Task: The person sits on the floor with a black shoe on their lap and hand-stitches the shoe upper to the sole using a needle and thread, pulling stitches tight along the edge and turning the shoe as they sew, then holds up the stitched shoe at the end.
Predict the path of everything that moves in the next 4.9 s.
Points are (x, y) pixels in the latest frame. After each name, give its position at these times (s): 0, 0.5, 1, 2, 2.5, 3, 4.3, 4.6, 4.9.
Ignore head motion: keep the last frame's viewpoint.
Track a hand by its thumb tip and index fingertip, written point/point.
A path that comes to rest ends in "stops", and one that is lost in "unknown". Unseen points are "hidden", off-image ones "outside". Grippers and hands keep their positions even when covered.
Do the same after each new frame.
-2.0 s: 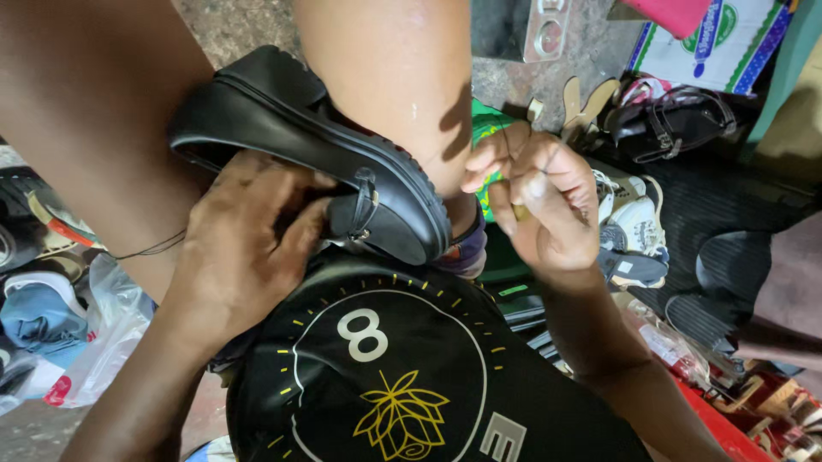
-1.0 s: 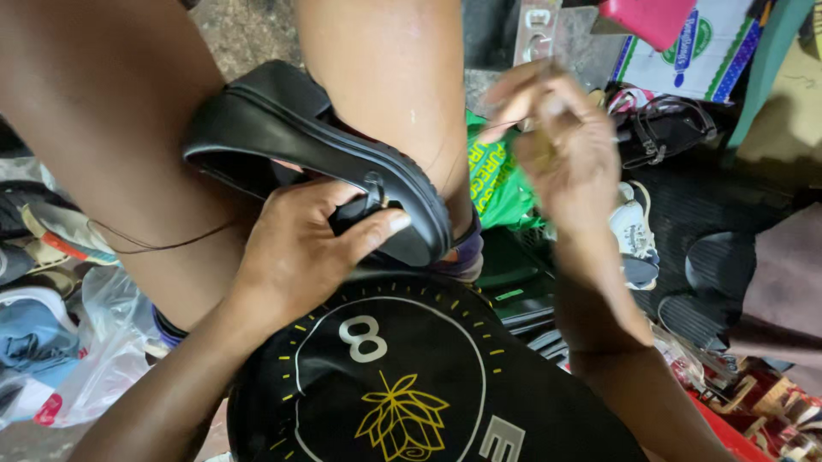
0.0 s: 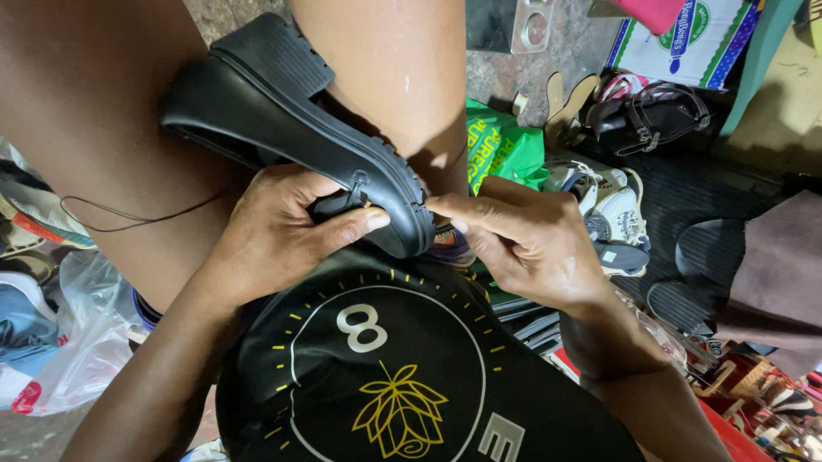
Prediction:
wooden-handled stitching awl: (447, 227) (436, 195) (420, 189) (469, 174) (480, 177) (459, 185) (428, 198) stops
black sewing thread: (144, 221) (144, 221) (144, 221) (113, 237) (183, 192) hidden hidden hidden hidden
left hand: (381, 219)/(389, 194) (389, 218)/(383, 174) (391, 209)/(373, 181) (288, 240)/(269, 227) (170, 258)/(176, 250) (341, 176)/(345, 168) (356, 190)/(367, 187) (357, 199)/(362, 187) (364, 193)/(371, 184)
right hand: (461, 220)/(437, 199) (477, 220)/(444, 190) (438, 196)/(429, 189) (461, 183)/(447, 171) (468, 185)/(448, 172) (458, 193)/(443, 174) (441, 211)/(439, 192) (452, 210)/(444, 197) (429, 196)/(453, 182)

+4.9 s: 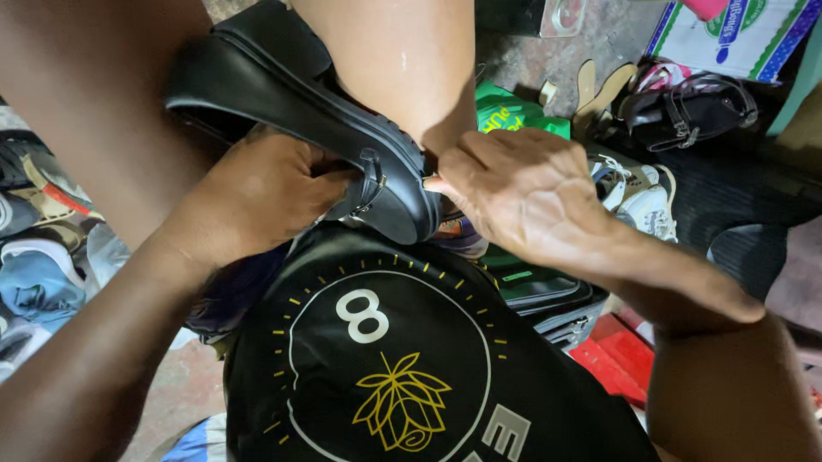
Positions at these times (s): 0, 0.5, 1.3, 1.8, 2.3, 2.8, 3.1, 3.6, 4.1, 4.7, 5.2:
black leather loafer: (311, 118) (311, 120) (316, 98) (323, 104) (319, 109) (305, 113) (303, 116) (304, 111) (317, 124) (310, 116) (309, 117)
wooden-handled stitching awl: (434, 180) (495, 150) (512, 166) (525, 179) (620, 179) (549, 191) (516, 197) (469, 206) (476, 192) (471, 185) (463, 181)
black sewing thread: hidden (451, 151) (468, 160) (471, 185) (522, 162) (468, 128) (466, 150) (448, 155) hidden hidden (203, 195)
left hand: (365, 177)/(374, 168) (347, 170)/(340, 180) (442, 170)/(454, 132) (472, 215)/(487, 114) (429, 201)/(471, 129) (460, 234)/(445, 88) (456, 238)/(446, 98) (461, 224)/(439, 87) (319, 191)/(337, 166) (192, 178)/(194, 194) (183, 202)/(129, 177)
right hand: (434, 184)/(460, 169) (473, 163)/(536, 159) (479, 236)/(488, 180) (471, 197)/(477, 189) (544, 194)/(554, 188) (601, 51)/(596, 65) unknown

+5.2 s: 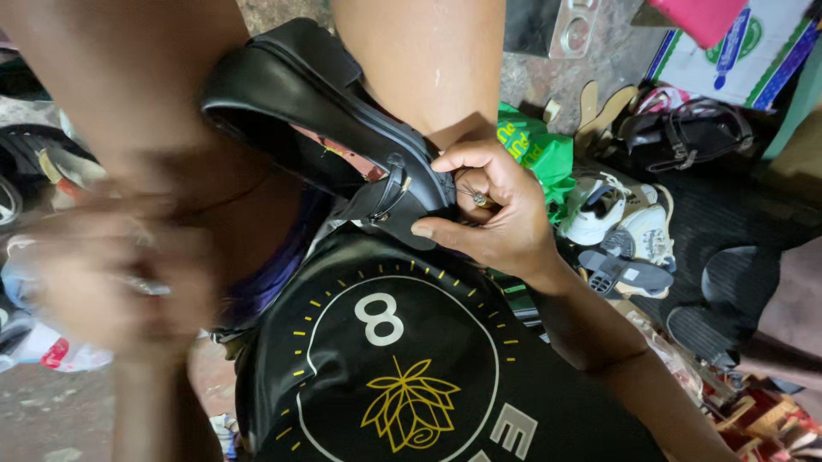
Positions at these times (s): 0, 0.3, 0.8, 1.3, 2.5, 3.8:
black leather loafer: (334, 131) (332, 133) (337, 142) (339, 145) (340, 144) (332, 152)
wooden-handled stitching awl: (478, 198) (477, 203) (514, 210) (553, 187) (510, 225) (442, 224)
black sewing thread: (225, 200) (160, 216) (155, 224) (166, 222) (199, 212) hidden
left hand: (208, 207)/(159, 182) (319, 217)/(278, 207) (298, 203)/(278, 198) (344, 212)/(314, 214) (409, 214)/(404, 205) (403, 232)/(402, 202)
right hand: (421, 230)/(444, 169) (416, 231)/(438, 166) (452, 265)/(461, 164) (521, 202)/(514, 207) (511, 210)/(497, 189) (468, 241)/(446, 217)

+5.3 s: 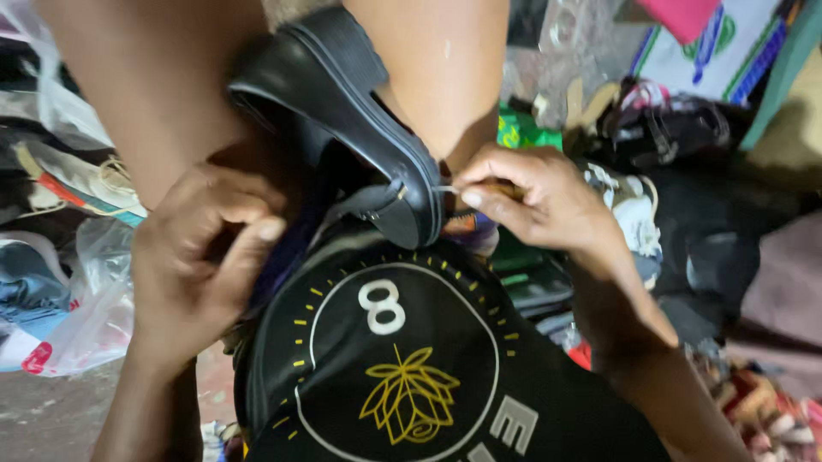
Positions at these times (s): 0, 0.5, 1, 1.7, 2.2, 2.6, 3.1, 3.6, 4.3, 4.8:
black leather loafer: (349, 126) (339, 119) (336, 123) (335, 122) (341, 123) (346, 111) (356, 111) (342, 113) (345, 115) (343, 122)
wooden-handled stitching awl: (485, 190) (478, 192) (448, 197) (444, 191) (531, 160) (497, 200) (480, 197) (481, 203) (507, 202) (529, 200)
black sewing thread: hidden (183, 195) (211, 197) (215, 190) (468, 160) (486, 161) (453, 169) (442, 202) (469, 163) (466, 163)
left hand: (274, 216)/(270, 220) (367, 176)/(362, 174) (378, 182)/(387, 176) (370, 187)/(349, 190) (353, 171)/(342, 171) (478, 209)/(484, 179) (443, 181)/(451, 142) (465, 242)/(469, 111) (476, 237)/(457, 102) (320, 176)/(334, 159)
right hand: (467, 193)/(461, 185) (463, 200)/(458, 186) (460, 206)/(456, 192) (436, 205)/(454, 175) (487, 174)/(536, 163) (495, 201)/(538, 186) (458, 216)/(470, 184) (454, 209)/(461, 203) (587, 157)/(571, 124) (513, 200)/(492, 156)

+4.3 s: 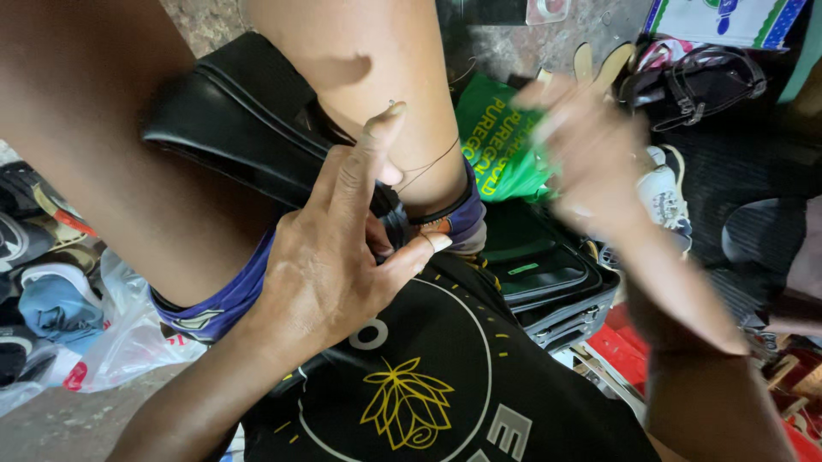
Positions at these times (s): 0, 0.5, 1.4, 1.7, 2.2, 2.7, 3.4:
black leather loafer: (272, 139) (282, 142) (281, 146) (283, 146) (288, 145) (272, 141) (252, 122)
wooden-handled stitching awl: (468, 204) (487, 202) (433, 201) (425, 201) (443, 216) (459, 200) (375, 189)
black sewing thread: (430, 164) (413, 169) (188, 223) (178, 235) (120, 233) (110, 231) (74, 225)
left hand: (436, 244)/(386, 110) (266, 200)/(278, 181) (124, 226)/(90, 290) (129, 213)/(91, 226) (289, 214)/(249, 228) (264, 215)/(264, 194) (273, 210)/(241, 227)
right hand: (575, 138)/(552, 105) (468, 204)/(446, 158) (377, 236)/(391, 170) (382, 237)/(396, 169) (438, 262)/(424, 157) (422, 209)/(433, 200) (335, 175)/(367, 193)

